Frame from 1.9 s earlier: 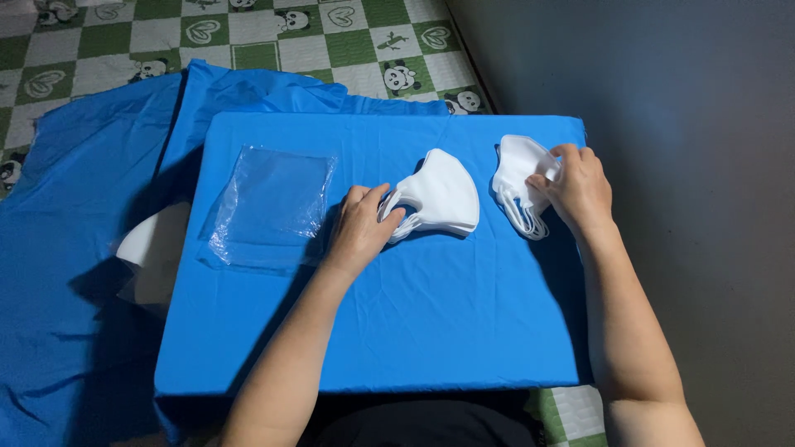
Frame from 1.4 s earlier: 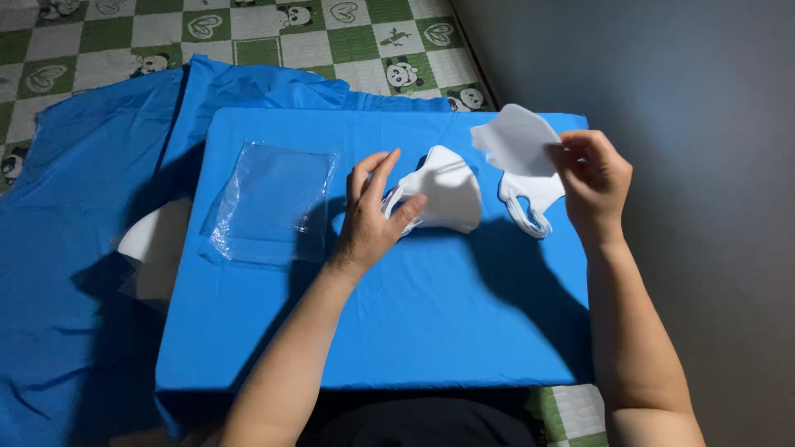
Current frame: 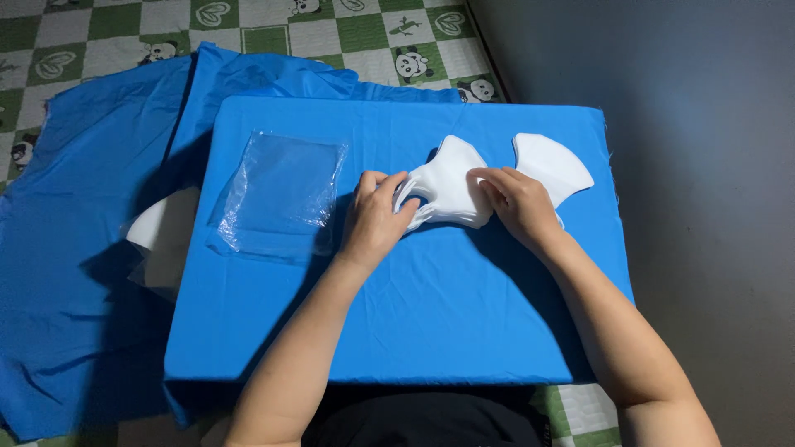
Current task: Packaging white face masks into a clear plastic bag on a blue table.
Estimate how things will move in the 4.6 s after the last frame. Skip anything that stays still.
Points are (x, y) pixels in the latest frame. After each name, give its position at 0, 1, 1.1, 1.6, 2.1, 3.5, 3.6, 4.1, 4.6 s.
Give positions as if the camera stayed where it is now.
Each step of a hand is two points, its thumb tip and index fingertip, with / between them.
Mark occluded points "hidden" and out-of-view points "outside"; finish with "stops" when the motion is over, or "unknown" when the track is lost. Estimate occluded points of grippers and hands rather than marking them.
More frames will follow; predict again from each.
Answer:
white face mask: (549, 168) (549, 168) (549, 168) (543, 164) (559, 143) (449, 179) stops
left hand: (415, 203)/(403, 175) (412, 197)/(394, 171) (412, 195)/(393, 170) (411, 194)/(392, 168) (414, 187)/(395, 156) (405, 197)/(404, 169) (411, 199)/(406, 170) (399, 202)/(403, 174) (415, 197)/(400, 170)
right hand: (485, 183)/(474, 171) (554, 170)/(577, 138) (555, 168)/(577, 139) (552, 166)/(570, 144) (594, 133)/(594, 131) (487, 176)/(477, 161) (487, 179)/(477, 166) (488, 185)/(473, 176) (545, 164)/(556, 129)

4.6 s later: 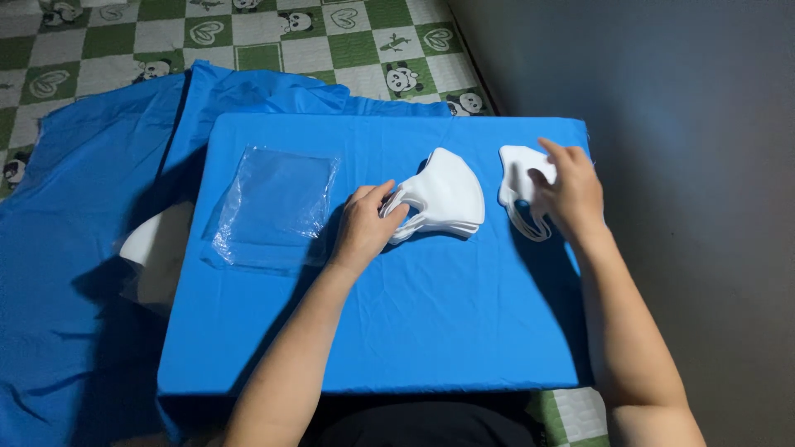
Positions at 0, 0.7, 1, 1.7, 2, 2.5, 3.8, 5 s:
white face mask: (525, 175) (527, 174) (527, 174) (503, 170) (455, 178) (445, 185) stops
white face mask: hidden hidden hidden (545, 189) (545, 189) (545, 189) (545, 189) (527, 177)
left hand: (407, 209)/(392, 182) (404, 205)/(389, 179) (403, 206)/(388, 178) (437, 219)/(414, 158) (411, 197)/(410, 166) (392, 200)/(394, 175) (391, 211)/(394, 191) (400, 205)/(388, 181)
right hand: (533, 174)/(541, 140) (539, 183)/(557, 156) (546, 179)/(559, 161) (546, 179)/(541, 156) (494, 182)/(495, 157) (477, 185)/(473, 162) (475, 191)/(462, 185) (546, 190)/(560, 153)

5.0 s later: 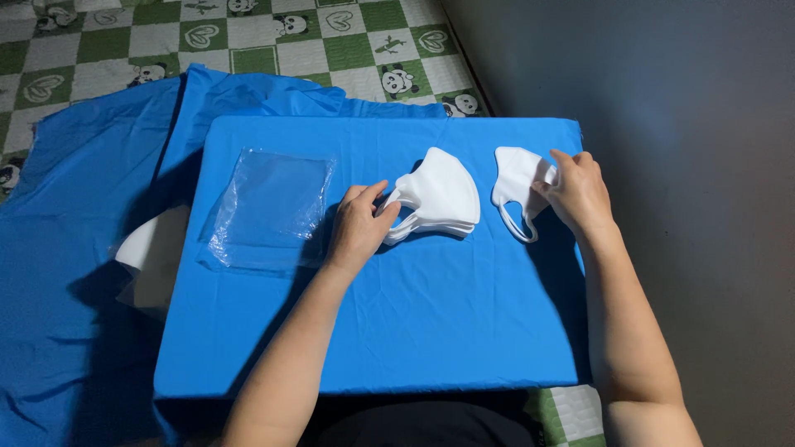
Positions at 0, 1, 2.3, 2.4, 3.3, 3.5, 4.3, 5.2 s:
white face mask: (522, 178) (473, 171) (441, 187) (441, 187) (441, 187) (441, 187) hidden hidden
white face mask: hidden (518, 191) (518, 191) (518, 191) (529, 153) (518, 152) (434, 185) (438, 188)
left hand: (397, 206)/(385, 183) (442, 229)/(411, 160) (403, 205)/(385, 180) (403, 203)/(385, 179) (406, 197)/(394, 169) (423, 209)/(402, 160) (391, 198)/(392, 174) (410, 197)/(387, 175)
right hand: (541, 191)/(556, 154) (515, 172)/(516, 156) (533, 180)/(531, 151) (543, 186)/(549, 149) (567, 161)/(567, 151) (558, 164)/(555, 157) (481, 181)/(479, 156) (467, 190)/(475, 160)

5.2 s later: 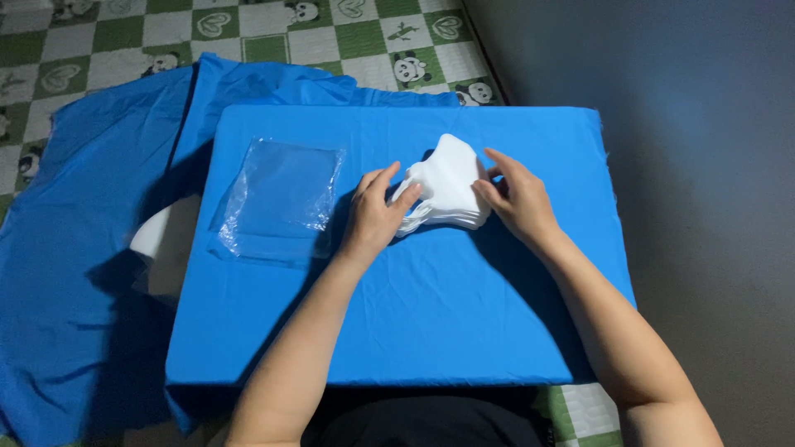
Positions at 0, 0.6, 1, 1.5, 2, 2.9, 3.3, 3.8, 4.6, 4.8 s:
stack of white face masks: (445, 190) (461, 185) (468, 178) (434, 253) (434, 261) (431, 268) (438, 267) (434, 272) (449, 280) (454, 282)
left hand: (420, 187)/(397, 164) (454, 172)/(418, 160) (463, 182)/(433, 170) (435, 272)/(428, 230) (445, 271)/(433, 225) (445, 271)/(436, 234) (450, 278)/(440, 241) (433, 288)/(415, 253) (446, 288)/(437, 259) (445, 290)/(442, 262)
right hand: (479, 180)/(488, 149) (477, 181)/(484, 151) (478, 186)/(491, 138) (466, 272)/(470, 209) (463, 280)/(487, 224) (455, 291)/(473, 225) (467, 286)/(479, 229) (505, 284)/(530, 223) (464, 291)/(468, 241) (463, 294)/(466, 242)

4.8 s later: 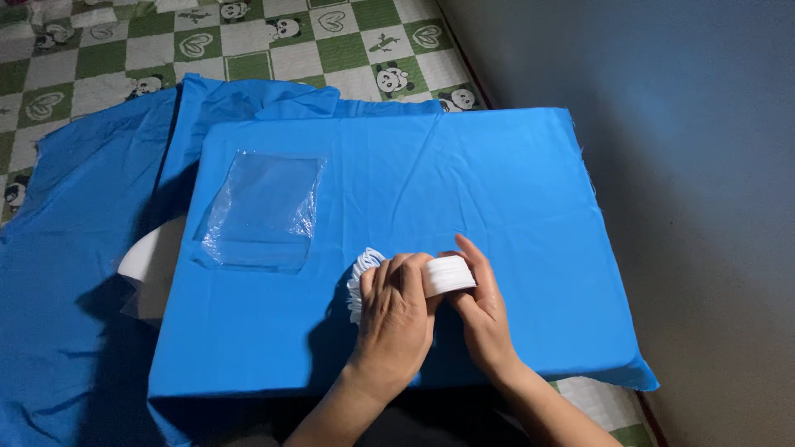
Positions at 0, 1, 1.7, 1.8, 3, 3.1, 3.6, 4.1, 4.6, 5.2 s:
stack of white face masks: (435, 276) (427, 276) (417, 257) (417, 257) (413, 259) (413, 260) (418, 254) (423, 255) (426, 248) (414, 243)
clear plastic bag: (262, 211) (262, 211) (262, 211) (262, 211) (397, 180) (392, 178) (406, 173) (413, 184) (410, 181) (402, 183)
left hand: (437, 289)/(431, 261) (372, 325)/(374, 273) (272, 243)/(279, 215) (241, 230)/(246, 186) (391, 196)/(391, 184) (389, 192)/(388, 180) (404, 207)/(411, 197) (387, 222)/(370, 173) (388, 225)/(366, 170) (407, 230)/(371, 194)
right hand: (455, 292)/(455, 241) (464, 278)/(456, 258) (438, 258)/(433, 243) (440, 257)/(434, 242) (432, 258)/(425, 211) (435, 261)/(426, 214) (434, 240)/(439, 208) (442, 238)/(450, 205) (446, 233)/(456, 205) (438, 236)/(447, 206)

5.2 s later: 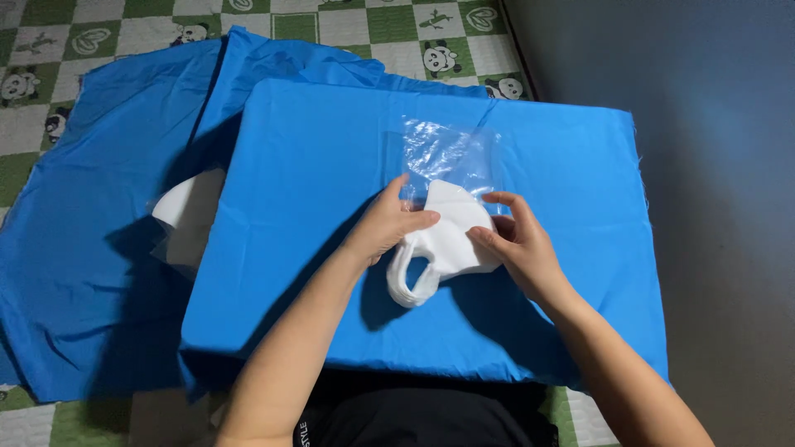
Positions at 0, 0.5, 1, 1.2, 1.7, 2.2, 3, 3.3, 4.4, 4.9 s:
stack of white face masks: (446, 233) (435, 224) (427, 222) (429, 222) (439, 206) (442, 177) (422, 141) (426, 142) (433, 149) (433, 149)
clear plastic bag: (448, 170) (433, 168) (430, 170) (429, 171) (440, 161) (433, 155) (418, 152) (421, 154) (427, 161) (431, 160)
left hand: (441, 219)/(407, 177) (431, 203)/(395, 173) (435, 205)/(401, 177) (433, 203)/(400, 179) (398, 202)/(403, 182) (400, 204)/(390, 154) (400, 205)/(402, 155) (395, 203)/(399, 156) (393, 194)/(390, 155) (397, 186)/(406, 152)
right hand: (473, 230)/(486, 200) (455, 270)/(450, 214) (456, 242)/(428, 211) (450, 235)/(427, 208) (454, 211)/(431, 191) (454, 191)/(422, 157) (418, 163)/(385, 129) (420, 166)/(393, 127) (419, 233)/(413, 216) (428, 235)/(419, 217)

